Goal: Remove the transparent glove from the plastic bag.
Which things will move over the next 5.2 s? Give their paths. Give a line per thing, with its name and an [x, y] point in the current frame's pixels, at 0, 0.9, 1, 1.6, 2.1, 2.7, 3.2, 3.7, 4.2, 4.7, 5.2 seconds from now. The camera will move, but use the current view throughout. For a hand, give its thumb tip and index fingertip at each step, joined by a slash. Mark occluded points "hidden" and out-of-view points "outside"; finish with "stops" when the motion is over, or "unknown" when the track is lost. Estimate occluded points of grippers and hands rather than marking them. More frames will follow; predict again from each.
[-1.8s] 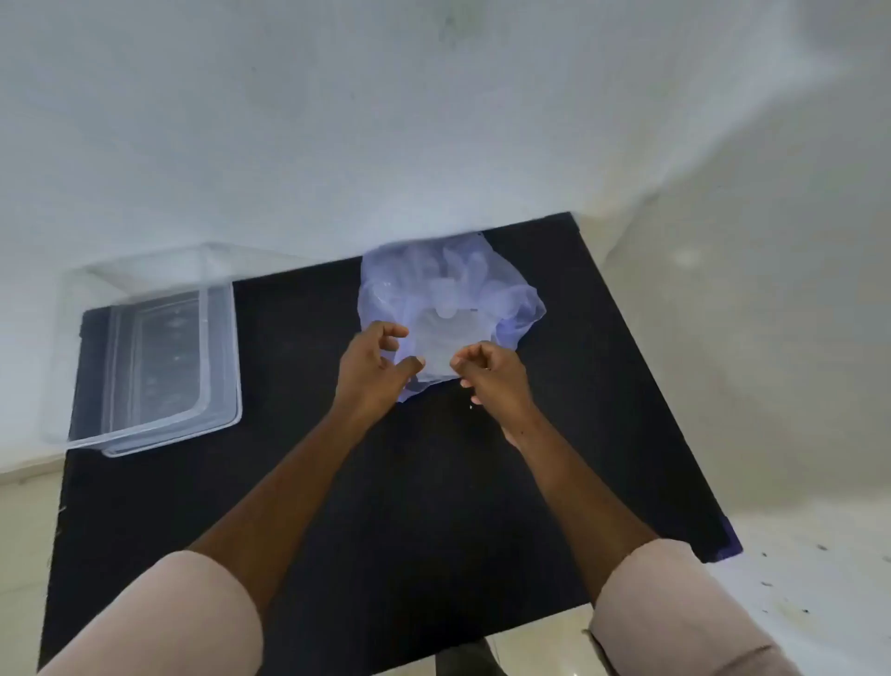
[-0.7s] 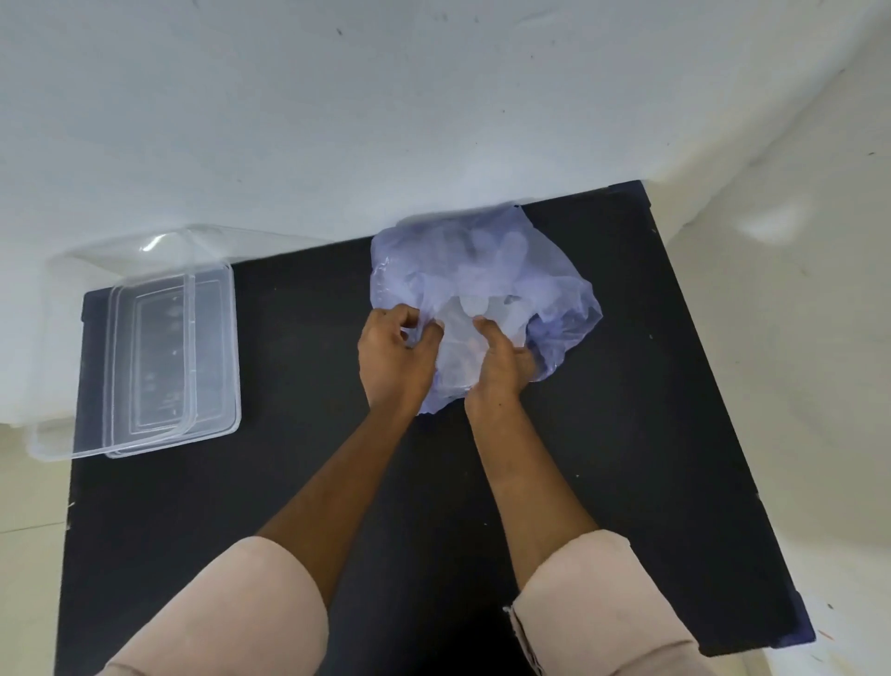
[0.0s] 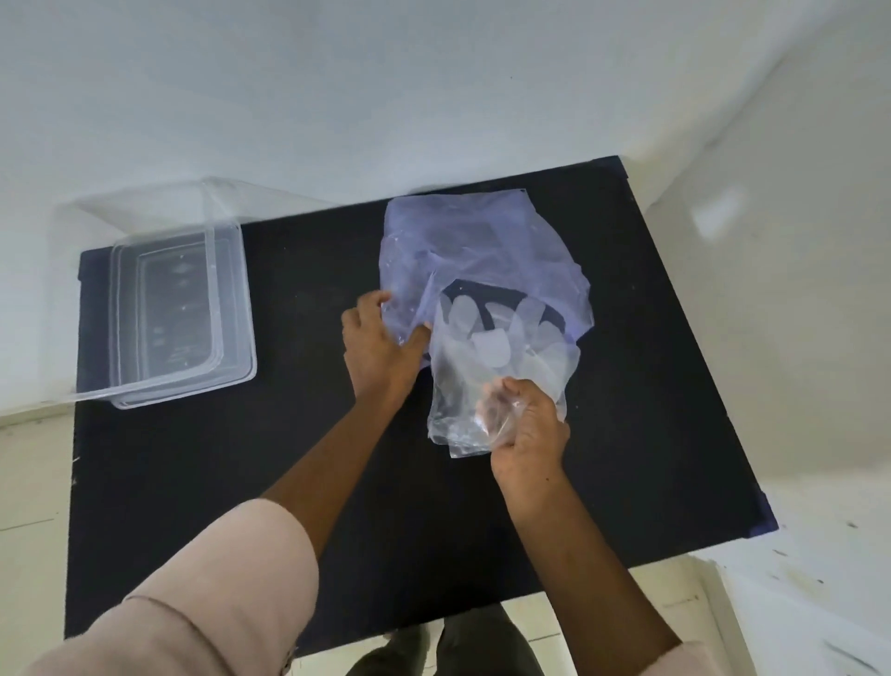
transparent plastic glove: [504, 365] [299, 552] [292, 553] [308, 538] [279, 549] [287, 542] [284, 543] [269, 544] [279, 563] [272, 551] [287, 530]
transparent plastic glove: [494, 369] [285, 538] [282, 538] [293, 524] [278, 547] [279, 528] [263, 533] [267, 547] [272, 562] [272, 553] [277, 556]
purple plastic bag: [482, 258] [388, 345] stops
left hand: [426, 328]/[396, 302] [251, 546]/[225, 521] [259, 560]/[222, 522] [298, 569]/[272, 524] [200, 577]/[192, 557] [204, 578]/[204, 589] [170, 559]/[197, 567] [240, 599]/[239, 568] [242, 604]/[241, 569] [242, 598]/[242, 565] [241, 597]/[239, 569]
right hand: [495, 383]/[507, 384] [355, 550]/[386, 524] [334, 531]/[345, 505] [317, 499]/[317, 501] [313, 473]/[303, 450] [237, 636]/[248, 578] [224, 570]/[237, 565] [242, 553]/[239, 567] [264, 522]/[270, 531] [272, 475]/[276, 486] [279, 459]/[282, 470]

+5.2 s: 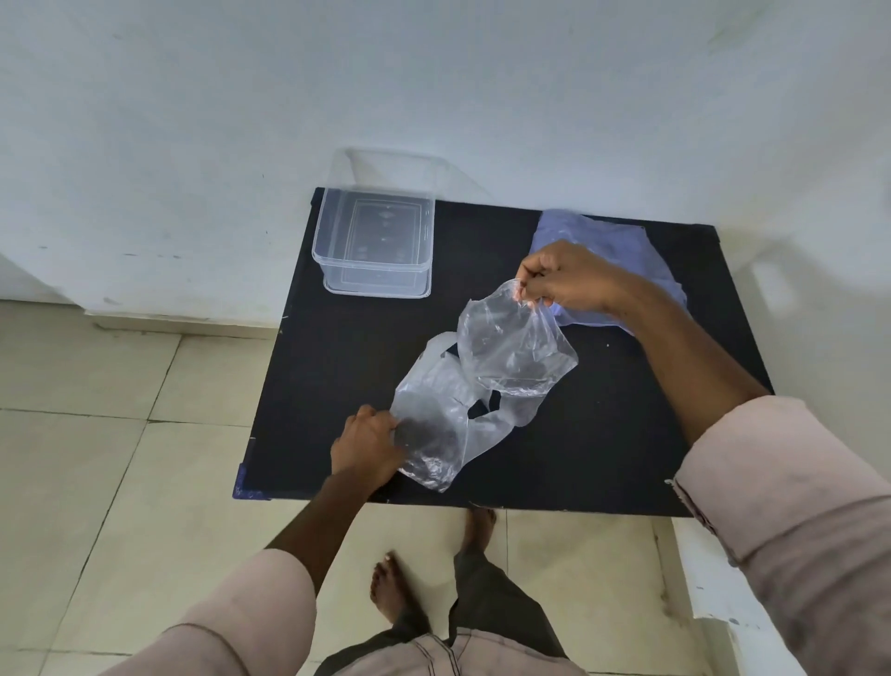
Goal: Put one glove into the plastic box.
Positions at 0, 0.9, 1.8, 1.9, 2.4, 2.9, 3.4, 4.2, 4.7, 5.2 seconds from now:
transparent plastic glove: [512, 346] [514, 327] [492, 321] [493, 320] [507, 323] [528, 324] [547, 320] [528, 328] [520, 313] [509, 300]
left hand: [398, 436]/[394, 421] [498, 289]/[494, 290] [461, 283]/[462, 287] [458, 277]/[461, 282] [467, 314]/[488, 263] [477, 309]/[496, 254] [521, 314]/[548, 261] [481, 286]/[482, 273] [484, 263]/[481, 246] [470, 248]/[466, 247]
right hand: [527, 295]/[522, 305] [557, 344]/[563, 292] [546, 312]/[550, 310] [548, 311]/[552, 309] [552, 295]/[557, 290] [562, 292]/[569, 291] [574, 291]/[576, 294] [590, 309]/[596, 309] [579, 284]/[584, 270] [573, 261]/[568, 256]

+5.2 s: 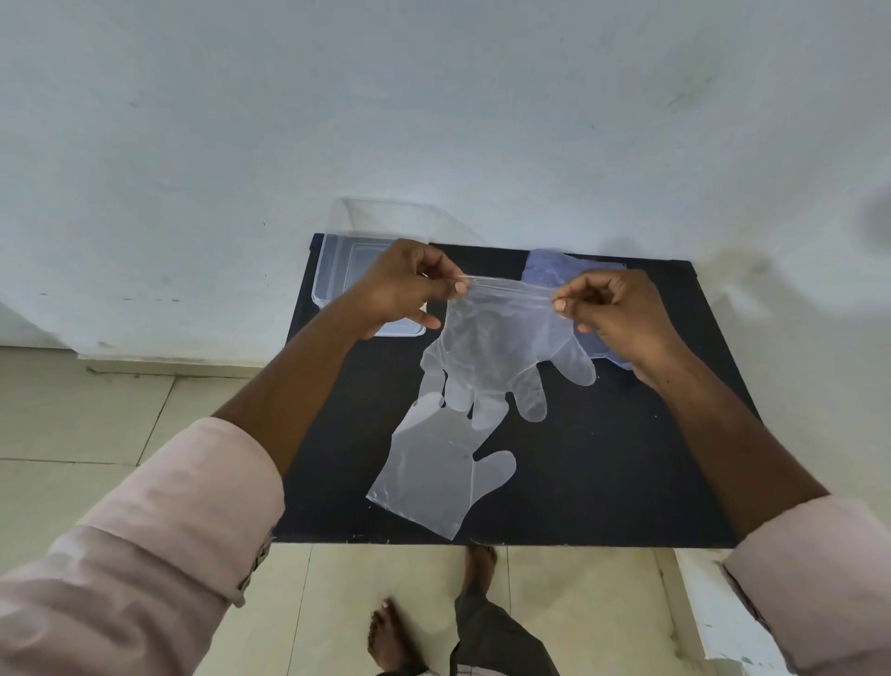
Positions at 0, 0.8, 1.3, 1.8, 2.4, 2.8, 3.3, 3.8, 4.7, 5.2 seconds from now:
transparent plastic glove: [501, 339] [517, 320] [531, 306] [502, 277] [445, 244] [393, 205] [373, 135] [375, 211] [376, 263] [376, 269]
left hand: [464, 292]/[460, 291] [474, 263]/[478, 269] [484, 260]/[489, 266] [464, 240]/[470, 246] [404, 200]/[410, 206] [355, 146]/[356, 146] [324, 101]/[328, 106] [357, 236]/[354, 240] [347, 305]/[350, 307] [356, 318]/[363, 310]
right hand: [559, 302]/[555, 298] [575, 275]/[574, 282] [578, 270]/[577, 274] [556, 251]/[556, 248] [494, 210]/[488, 203] [439, 162]/[431, 156] [407, 120]/[407, 121] [389, 238]/[388, 243] [407, 286]/[397, 293] [390, 309]/[378, 312]

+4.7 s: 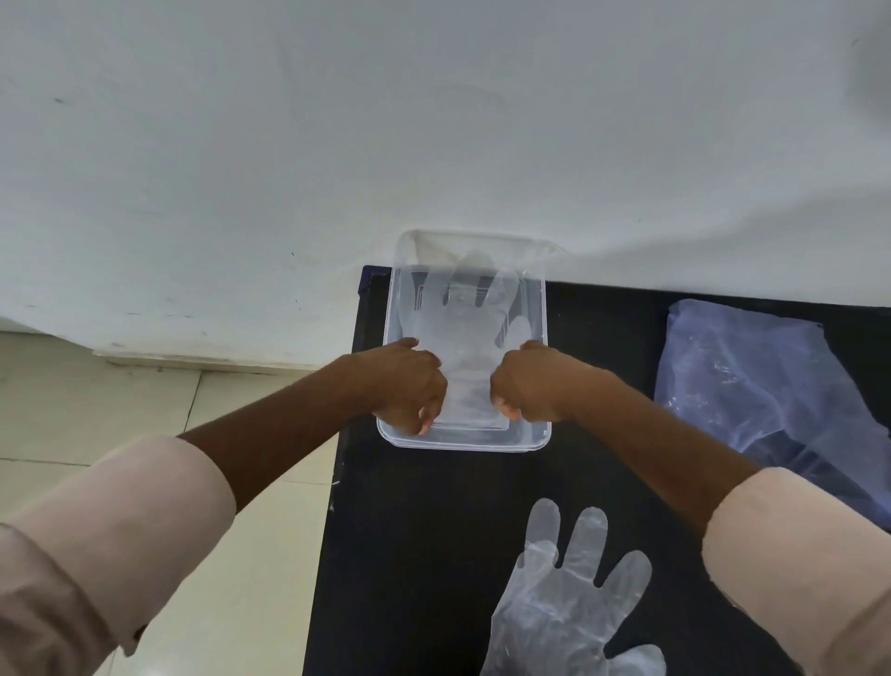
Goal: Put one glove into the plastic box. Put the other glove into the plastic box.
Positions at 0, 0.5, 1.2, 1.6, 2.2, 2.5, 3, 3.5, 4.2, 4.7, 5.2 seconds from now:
transparent plastic glove: [462, 342] [459, 341] [464, 374] stops
transparent plastic glove: [560, 620] [560, 620] [560, 620] [560, 620] [560, 620] [543, 612] [546, 614] [556, 617] [557, 622] [559, 622] [568, 629]
left hand: [426, 427]/[428, 417] [437, 432]/[441, 404] [513, 341]/[522, 333] [636, 515]/[642, 496] outside outside outside outside outside outside outside
right hand: [515, 396]/[497, 397] [486, 422]/[463, 413] [554, 349]/[546, 336] [683, 505]/[670, 487] outside outside outside outside outside outside outside

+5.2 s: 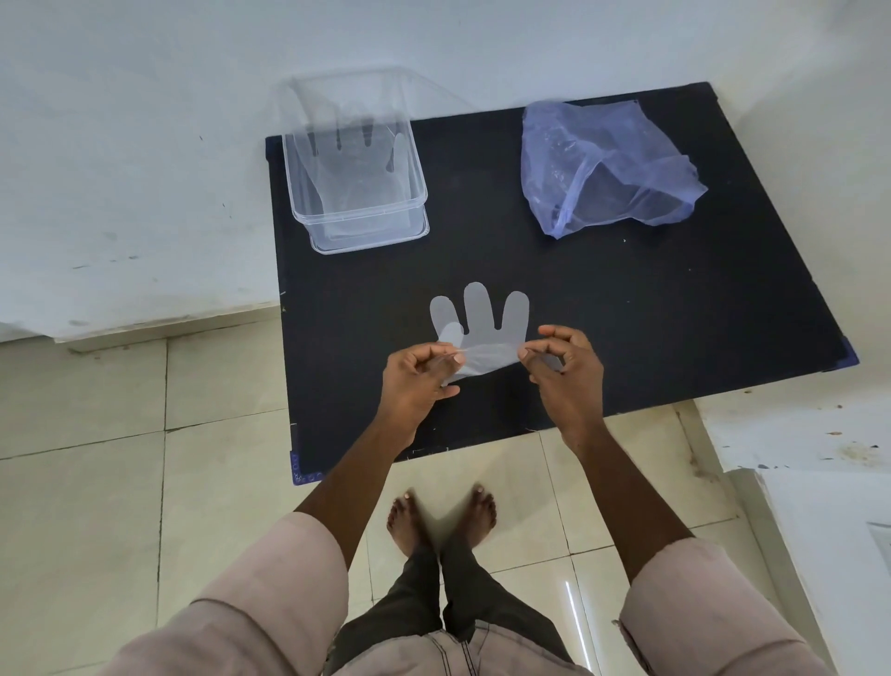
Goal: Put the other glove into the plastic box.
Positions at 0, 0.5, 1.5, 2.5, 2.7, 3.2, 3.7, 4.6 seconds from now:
transparent plastic glove: [483, 347] [486, 351] [495, 341] [369, 136] [336, 61] [317, 13] [352, 141] [361, 180]
left hand: [459, 355]/[459, 352] [459, 348]/[464, 349] [471, 320]/[482, 316] outside/[315, 11] outside outside [322, 131]/[330, 149] [351, 205]/[342, 206]
right hand: [524, 350]/[525, 345] [519, 350]/[523, 344] [540, 324]/[537, 323] outside/[374, 6] outside outside [364, 137]/[365, 148] [372, 197]/[373, 193]

